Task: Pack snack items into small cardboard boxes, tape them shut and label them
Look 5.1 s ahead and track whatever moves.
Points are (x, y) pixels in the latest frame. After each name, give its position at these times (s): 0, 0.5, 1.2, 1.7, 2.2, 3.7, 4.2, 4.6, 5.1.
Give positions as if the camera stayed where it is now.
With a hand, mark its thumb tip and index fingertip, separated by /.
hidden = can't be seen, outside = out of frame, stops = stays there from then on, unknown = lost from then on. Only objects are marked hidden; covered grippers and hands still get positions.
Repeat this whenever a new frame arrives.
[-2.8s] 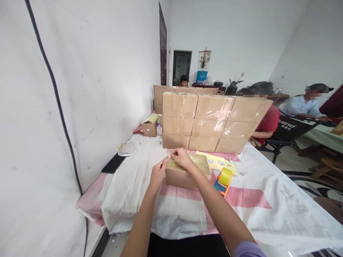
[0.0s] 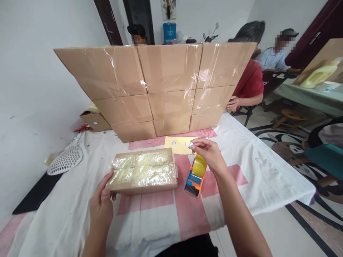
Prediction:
small cardboard box: (143, 172) (140, 172) (136, 170) (137, 171) (137, 173) (136, 171) (134, 172) (149, 160) (244, 142)
small white label sticker: (191, 146) (176, 168) (173, 173) (173, 172) (173, 167) hidden (162, 169) (188, 168) (214, 146)
left hand: (108, 185)/(112, 173) (101, 185)/(106, 172) (98, 186)/(103, 172) (99, 187)/(103, 173) (103, 187)/(106, 172) (97, 187)/(102, 172) (93, 186)/(100, 171) (105, 166)/(110, 150) (240, 116)/(236, 118)
right hand: (190, 146)/(192, 144) (176, 165)/(178, 164) (174, 170)/(175, 172) (173, 170)/(172, 171) (173, 170)/(171, 169) (167, 182)/(164, 166) (159, 192)/(160, 171) (174, 193)/(185, 168) (248, 159)/(286, 154)

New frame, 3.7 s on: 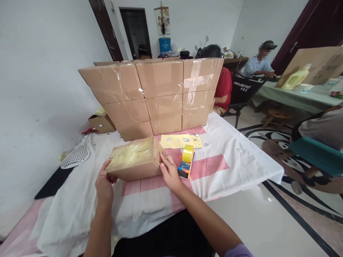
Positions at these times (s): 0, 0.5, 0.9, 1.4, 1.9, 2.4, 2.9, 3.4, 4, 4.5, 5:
small cardboard box: (136, 160) (134, 160) (147, 148) (225, 135) (225, 121) (219, 116) stops
small cardboard box: (101, 122) (101, 122) (101, 122) (101, 122) (101, 122) (101, 122) (99, 116) (84, 113) (130, 160) (147, 163) (147, 162)
small white label sticker: hidden (156, 154) (175, 150) (198, 136) (212, 128) (223, 122) stops
left hand: (106, 169)/(109, 160) (103, 169)/(107, 160) (113, 149)/(116, 141) (218, 113)/(217, 115) (214, 118)/(212, 119) (112, 148)/(114, 149) (98, 120)/(96, 119) (66, 112)/(66, 109) (107, 152)/(105, 140) (128, 159)/(127, 139) (112, 162)/(115, 147)
right hand: (160, 164)/(158, 152) (154, 172)/(155, 155) (165, 168)/(173, 149) (225, 146)/(253, 140) (222, 130)/(245, 126) (214, 121)/(235, 116) (112, 143)/(108, 138) (111, 150)/(109, 147) (135, 146)/(140, 137) (155, 154)/(153, 147) (161, 146)/(161, 145)

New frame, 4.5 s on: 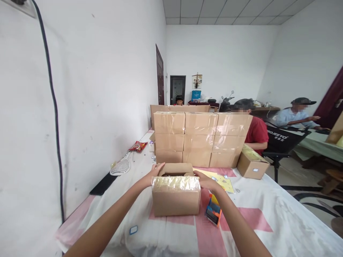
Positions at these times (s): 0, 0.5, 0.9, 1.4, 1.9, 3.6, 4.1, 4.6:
small cardboard box: (176, 191) (176, 191) (176, 191) (175, 192) (174, 193) (178, 213) (169, 189) (166, 187)
red snack packet: (138, 146) (138, 146) (138, 146) (138, 146) (138, 146) hidden (128, 177) (138, 174)
left hand: (165, 181)/(165, 164) (155, 179)/(155, 168) (152, 178)/(150, 173) (147, 191)/(148, 182) (144, 205)/(148, 207) unknown
right hand: (190, 183)/(186, 177) (195, 177)/(194, 177) (202, 183)/(203, 185) (207, 188)/(200, 186) (200, 191)/(197, 186) unknown

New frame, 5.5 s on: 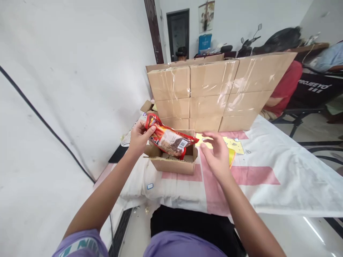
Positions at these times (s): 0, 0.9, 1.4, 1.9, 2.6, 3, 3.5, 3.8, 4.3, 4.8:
orange and blue tape dispenser: (231, 157) (231, 157) (231, 157) (231, 157) (231, 157) (223, 167) (216, 171) (216, 174) (216, 174) (220, 171)
red snack packet: (169, 139) (170, 151) hidden hidden hidden hidden hidden hidden hidden hidden
left hand: (156, 127)/(148, 130) (152, 163)/(154, 145) (155, 153)/(151, 144) (174, 157)/(175, 148) (173, 157)/(174, 150) (173, 157)/(174, 147) (173, 156)/(172, 148) (192, 176)/(196, 172) (216, 179)/(216, 183) (218, 182)/(216, 185)
right hand: (201, 146)/(202, 138) (194, 149)/(186, 146) (196, 139)/(190, 135) (194, 148)/(185, 145) (243, 153)/(243, 154) (223, 156)/(221, 160) (216, 162)/(215, 166) (218, 164)/(215, 168) (221, 171)/(215, 171) (226, 169)/(217, 168)

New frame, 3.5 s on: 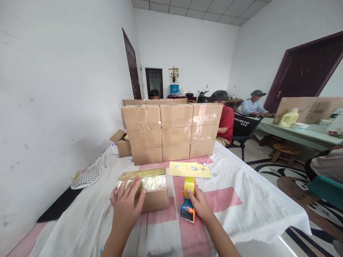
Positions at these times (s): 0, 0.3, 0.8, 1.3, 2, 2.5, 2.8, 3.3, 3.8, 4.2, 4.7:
orange and blue tape dispenser: (189, 200) (188, 204) (187, 203) (194, 198) (194, 194) (188, 190) (185, 188) (185, 188) (187, 186) stops
left hand: (142, 190)/(142, 180) (164, 211)/(167, 205) (188, 210)/(190, 215) (189, 211)/(189, 217) (189, 224)/(188, 227) (187, 227)/(187, 232) (186, 228)/(186, 234) (185, 225)/(183, 237) (187, 221)/(184, 236) (189, 217)/(184, 232) (188, 217)/(185, 228)
right hand: (187, 189)/(187, 193) (189, 191)/(187, 196) (191, 197)/(187, 199) (196, 194)/(189, 196) (206, 187)/(201, 194) (207, 185)/(196, 186) (206, 185)/(196, 189) (203, 186)/(197, 194) (206, 183)/(202, 193) (205, 182)/(204, 194) (206, 180)/(204, 192)

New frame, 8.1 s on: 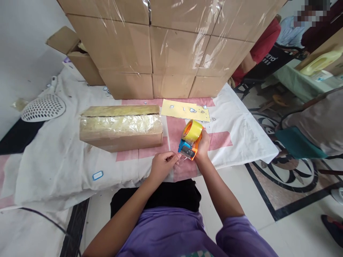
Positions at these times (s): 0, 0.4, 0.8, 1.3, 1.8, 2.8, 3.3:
small cardboard box: (122, 128) (122, 128) (122, 128) (122, 128) (122, 128) (128, 133) (130, 130)
orange and blue tape dispenser: (190, 139) (199, 136) (198, 147) stops
strip of clear tape: hidden (177, 159) (171, 162) (143, 165) (93, 139) (136, 107) (140, 110)
left hand: (179, 154)/(178, 164) (177, 154)/(177, 163) (171, 156)/(172, 155) (143, 170)/(146, 162) (100, 173)/(99, 164) (125, 141)/(119, 126) (139, 134)/(139, 121)
right hand: (204, 126)/(197, 131) (216, 128)/(206, 128) (213, 131)/(209, 131) (139, 161)/(142, 167) (95, 134)/(111, 148) (137, 109)/(143, 113) (144, 106)/(146, 111)

